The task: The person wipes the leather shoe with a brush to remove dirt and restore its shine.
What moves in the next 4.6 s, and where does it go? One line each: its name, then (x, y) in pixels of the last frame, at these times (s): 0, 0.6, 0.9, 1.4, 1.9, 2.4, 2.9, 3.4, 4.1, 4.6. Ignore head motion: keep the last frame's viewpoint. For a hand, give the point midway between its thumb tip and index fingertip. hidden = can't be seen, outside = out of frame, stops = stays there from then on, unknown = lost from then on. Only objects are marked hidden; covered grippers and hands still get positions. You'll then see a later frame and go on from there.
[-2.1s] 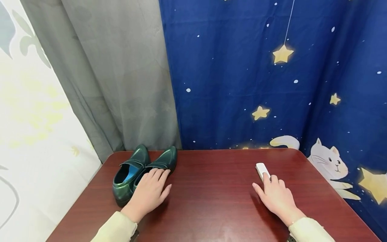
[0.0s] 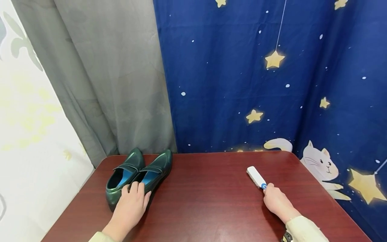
dark green leather loafer: (151, 177) (152, 177) (155, 178) (164, 178) (171, 178) (177, 178) (181, 179) (183, 179) (189, 180) (194, 180)
white and blue shoe brush: (258, 179) (255, 178) (251, 178) (246, 179) (242, 181) (241, 181) (240, 179) (238, 180) stops
left hand: (143, 191) (142, 193) (144, 193) (151, 194) (157, 194) (162, 195) (165, 196) (167, 196) (171, 194) (174, 193)
right hand: (265, 192) (262, 191) (259, 191) (254, 192) (250, 193) (248, 194) (248, 193) (245, 193) (243, 194) (241, 194)

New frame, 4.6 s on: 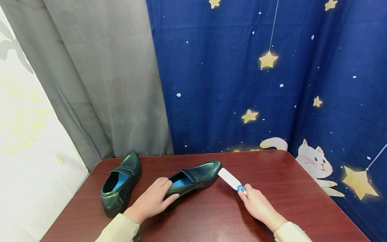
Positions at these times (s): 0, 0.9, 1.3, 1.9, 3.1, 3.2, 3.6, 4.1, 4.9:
dark green leather loafer: (190, 181) (198, 184) (202, 185) (206, 185) (208, 184) stops
white and blue shoe brush: (233, 182) (232, 181) (230, 181) (226, 182) (223, 181) (222, 181) (219, 180) (217, 180) (213, 178)
left hand: (171, 195) (175, 191) (178, 191) (181, 190) (183, 180) (182, 180) (183, 177) (179, 174) (180, 173)
right hand: (238, 193) (237, 194) (235, 194) (231, 196) (228, 196) (228, 196) (224, 193) (221, 194) (218, 192)

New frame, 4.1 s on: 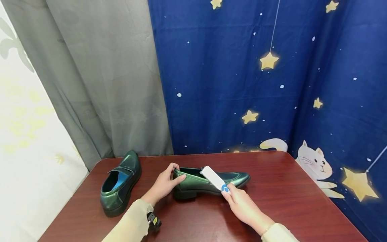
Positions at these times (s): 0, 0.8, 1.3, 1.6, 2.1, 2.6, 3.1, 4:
dark green leather loafer: (207, 184) (210, 184) (209, 181) (209, 178) (209, 176) stops
white and blue shoe brush: (216, 180) (213, 178) (210, 176) (210, 174) (204, 174) (193, 176) (187, 178) (196, 178)
right hand: (221, 195) (218, 192) (215, 190) (214, 188) (209, 188) (198, 189) (193, 191) (202, 191)

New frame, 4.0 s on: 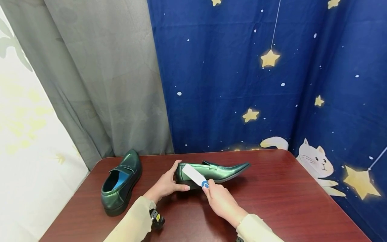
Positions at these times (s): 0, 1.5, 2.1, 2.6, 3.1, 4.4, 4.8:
white and blue shoe brush: (197, 177) (221, 174) (231, 172) (239, 170) (246, 166) (250, 164) (251, 163)
right hand: (203, 190) (226, 188) (237, 186) (244, 184) (251, 180) (255, 177) (255, 176)

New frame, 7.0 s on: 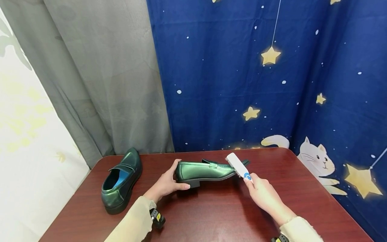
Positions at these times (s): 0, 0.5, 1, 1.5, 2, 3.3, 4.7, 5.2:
white and blue shoe brush: (239, 167) (232, 170) (228, 172) (225, 173) (218, 174) (202, 175) (188, 174) (187, 174)
right hand: (244, 182) (237, 186) (233, 188) (229, 189) (223, 190) (207, 190) (192, 189) (192, 189)

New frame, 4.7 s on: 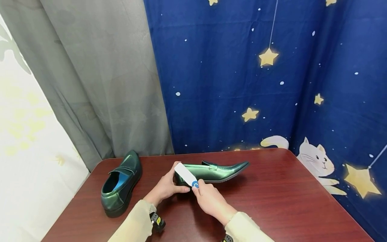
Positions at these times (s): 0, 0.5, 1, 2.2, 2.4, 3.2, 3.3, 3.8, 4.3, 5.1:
white and blue shoe brush: (187, 175) (187, 175) (191, 176) (202, 176) (205, 176) (214, 176) (214, 176) (219, 176) (225, 176) (235, 173)
right hand: (192, 191) (192, 190) (195, 190) (207, 190) (210, 191) (219, 191) (219, 191) (224, 190) (231, 190) (241, 188)

